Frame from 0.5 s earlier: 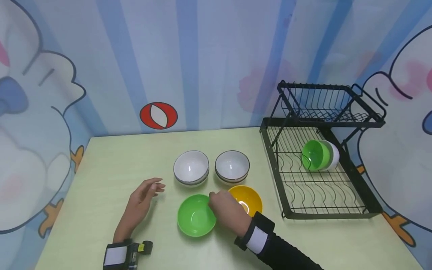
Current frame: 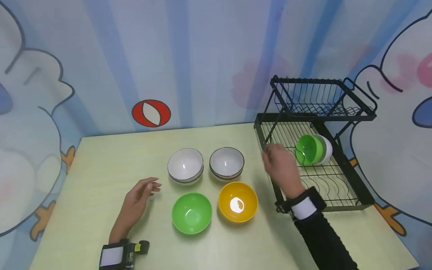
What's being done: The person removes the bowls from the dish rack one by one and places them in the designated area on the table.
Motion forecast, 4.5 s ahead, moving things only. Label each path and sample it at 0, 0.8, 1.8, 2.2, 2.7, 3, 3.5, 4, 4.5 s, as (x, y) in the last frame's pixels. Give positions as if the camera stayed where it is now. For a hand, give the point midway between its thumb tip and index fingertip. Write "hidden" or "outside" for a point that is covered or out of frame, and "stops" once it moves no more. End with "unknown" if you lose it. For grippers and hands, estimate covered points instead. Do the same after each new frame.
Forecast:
green bowl: (308, 150) (306, 144) (194, 213) stops
plain white bowl: (324, 149) (324, 149) (324, 149) (324, 149) (318, 150) (319, 142) (210, 184) (153, 209) hidden
left hand: (159, 178) (158, 177) (155, 177) (155, 178) (154, 177) (153, 177) (152, 176) (137, 181) unknown
right hand: (259, 151) (306, 137) (238, 167) (325, 142) (318, 143) (320, 138) (226, 166) (169, 188) unknown

